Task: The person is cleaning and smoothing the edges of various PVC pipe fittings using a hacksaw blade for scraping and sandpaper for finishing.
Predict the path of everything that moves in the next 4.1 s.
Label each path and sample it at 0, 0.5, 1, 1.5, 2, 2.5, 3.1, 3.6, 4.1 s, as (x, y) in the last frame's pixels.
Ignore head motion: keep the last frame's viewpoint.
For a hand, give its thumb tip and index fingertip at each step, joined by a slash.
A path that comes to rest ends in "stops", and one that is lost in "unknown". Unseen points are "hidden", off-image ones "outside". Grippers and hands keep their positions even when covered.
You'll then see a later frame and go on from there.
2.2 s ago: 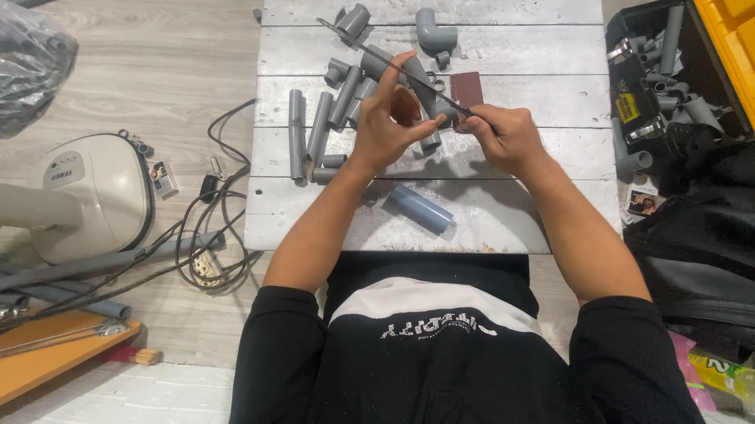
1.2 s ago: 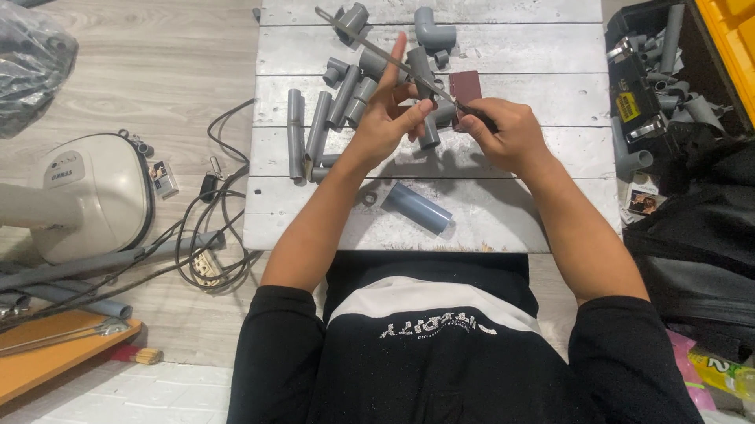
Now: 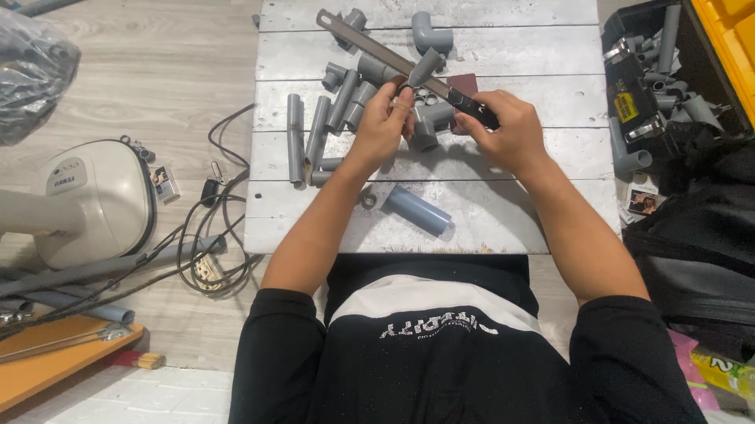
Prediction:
hacksaw blade with black handle: (410, 71) (409, 72) (409, 73) (409, 76) (406, 79) (419, 62) (408, 72) (403, 80) (402, 86)
tapered cut gray PVC pipe piece: (423, 68) (423, 70) (423, 70) (423, 72) (424, 77) (433, 66) (430, 75) (429, 80) (434, 82)
left hand: (409, 94)/(417, 92) (407, 95)/(414, 101) (410, 97)/(418, 89) (406, 95)/(420, 98) (409, 98)/(420, 108) (416, 96)/(423, 126) (418, 98)/(429, 104) (415, 102)/(428, 116) (423, 104)/(427, 121)
right hand: (459, 118)/(468, 106) (460, 117)/(470, 103) (460, 119)/(467, 100) (460, 112)/(470, 101) (454, 117)/(465, 106) (463, 104)/(473, 92) (457, 112)/(466, 96) (457, 114)/(461, 103) (466, 109)/(466, 88)

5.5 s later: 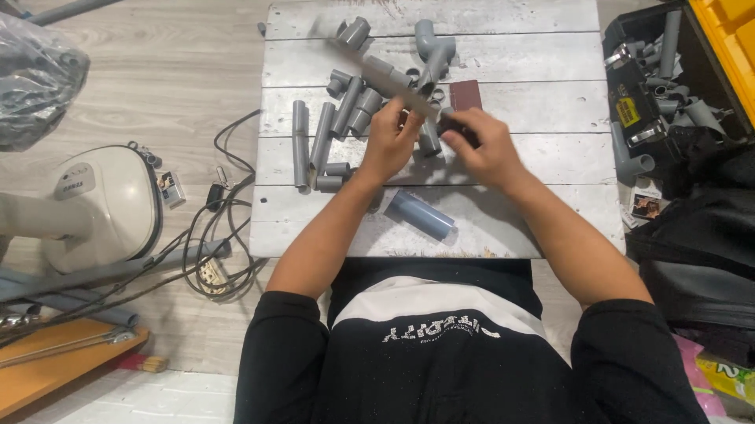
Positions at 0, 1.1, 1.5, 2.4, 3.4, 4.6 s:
hacksaw blade with black handle: (399, 90) (457, 54) (484, 50) (407, 78) (397, 75) (396, 72)
tapered cut gray PVC pipe piece: (433, 71) (415, 87) stops
gray PVC elbow fitting: (431, 130) (431, 130) (429, 112) (432, 92) (389, 73) (394, 76)
left hand: (421, 104)/(425, 114) (448, 155)/(439, 118) (445, 139)/(423, 94) (415, 115)/(390, 72) (364, 88)/(367, 62) (423, 110)/(352, 52)
right hand: (441, 131)/(444, 121) (482, 116)/(480, 95) (492, 100)/(474, 90) (464, 128)/(454, 116) (471, 118)/(459, 118) (471, 118)/(465, 125)

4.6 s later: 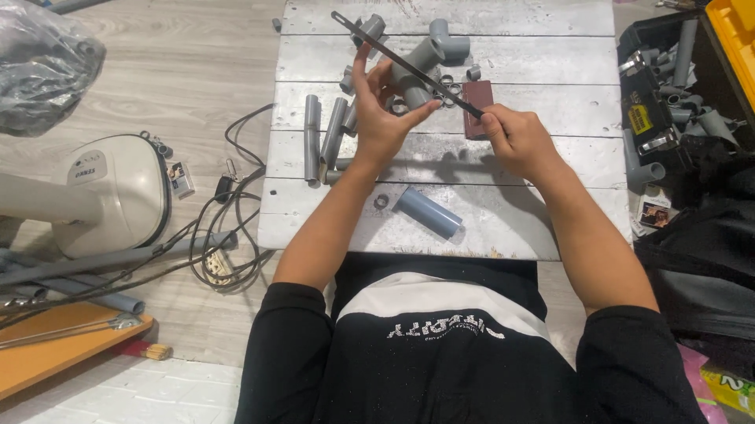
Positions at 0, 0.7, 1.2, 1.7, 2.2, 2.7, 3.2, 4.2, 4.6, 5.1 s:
hacksaw blade with black handle: (412, 68) (425, 79) (433, 76) (416, 75) (419, 74) (420, 80) (425, 72) (427, 73) (419, 83) (420, 76)
gray PVC elbow fitting: (412, 71) (411, 70) (405, 66) (416, 76) (437, 82) (406, 67) (409, 70) (398, 66) (445, 93) (432, 81)
left hand: (437, 108)/(369, 46) (433, 110)/(367, 57) (422, 107)/(362, 72) (432, 114)/(370, 75) (449, 117)/(395, 82) (374, 72)/(400, 54) (379, 84)/(408, 67) (374, 85)/(404, 70) (432, 118)/(450, 85) (442, 116)/(404, 51)
right hand: (485, 117)/(478, 125) (501, 98)/(494, 99) (509, 91)/(504, 99) (490, 107)/(485, 108) (490, 109)/(485, 110) (477, 122)/(474, 113) (493, 111)/(490, 104) (493, 107)/(492, 101) (489, 114)/(488, 109) (487, 116)/(486, 106)

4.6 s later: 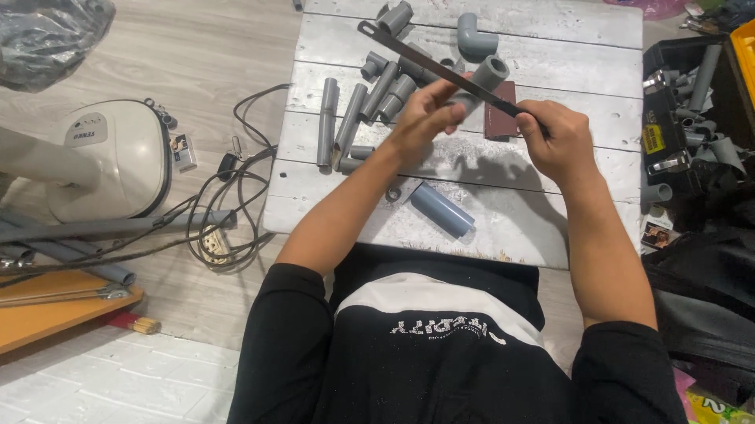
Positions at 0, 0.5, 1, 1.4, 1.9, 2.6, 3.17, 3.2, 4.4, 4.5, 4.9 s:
gray PVC elbow fitting: (477, 88) (462, 75) (423, 46) (453, 71) (453, 70) (456, 75) (456, 76) (456, 76) (458, 80) (458, 83) (464, 93)
left hand: (462, 113)/(480, 81) (468, 112)/(436, 41) (432, 80)/(387, 24) (465, 109)/(428, 39) (468, 108)/(431, 40) (472, 114)/(438, 46) (470, 113)/(439, 47) (470, 113)/(439, 48) (475, 117)/(440, 48) (474, 119)/(440, 47) (476, 131)/(448, 55)
right hand: (518, 115)/(517, 109) (514, 117)/(514, 106) (515, 115)/(515, 103) (509, 117)/(510, 107) (509, 120)/(508, 109) (508, 122)/(506, 111) (506, 124)/(505, 112) stops

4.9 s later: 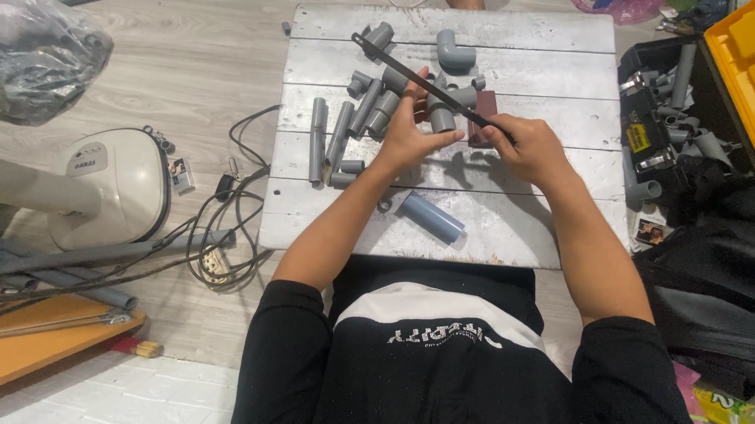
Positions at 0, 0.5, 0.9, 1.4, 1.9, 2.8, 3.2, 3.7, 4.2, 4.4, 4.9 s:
hacksaw blade with black handle: (432, 88) (434, 80) (433, 67) (433, 66) (476, 54) (474, 53) (527, 49) (421, 81) (428, 82) (433, 80) (422, 88)
gray PVC elbow fitting: (446, 104) (415, 69) (454, 92) (428, 78) (439, 90) (458, 96) (458, 106) (444, 91) (448, 89) (429, 74) (442, 90)
left hand: (459, 139)/(427, 68) (400, 81)/(400, 62) (424, 93)/(444, 85) (396, 82)/(440, 78) (398, 86)/(442, 85) (455, 144)/(448, 77) (466, 150)/(443, 70) (466, 128)/(426, 74) (452, 126)/(431, 74) (413, 94)/(413, 70) (401, 88)/(435, 95)
right hand: (485, 130)/(483, 124) (485, 131)/(483, 127) (477, 126)/(481, 129) (473, 135)/(474, 131) (484, 128)/(480, 131) (486, 122)/(472, 126) (542, 97)/(522, 98) (484, 131)/(475, 134) (488, 128)/(480, 124) (498, 120)/(491, 121) (492, 123)/(485, 133)

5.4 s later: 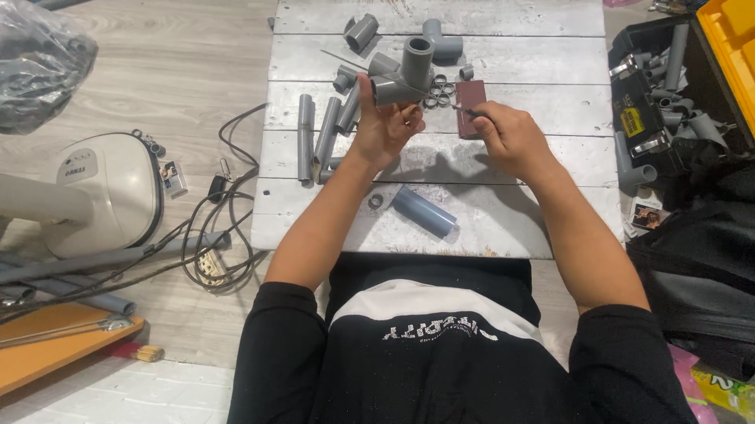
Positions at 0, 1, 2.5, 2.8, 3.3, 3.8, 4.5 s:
hacksaw blade with black handle: (403, 84) (399, 83) (413, 68) (413, 65) (410, 61) (403, 81) (430, 61)
gray PVC elbow fitting: (409, 80) (412, 78) (430, 84) (443, 96) (422, 73) (406, 74) (425, 89)
left hand: (356, 80)/(421, 83) (367, 74)/(423, 80) (443, 123)/(389, 56) (452, 137)/(398, 60) (412, 90)/(381, 56) (367, 69)/(418, 69) (405, 100)/(396, 56)

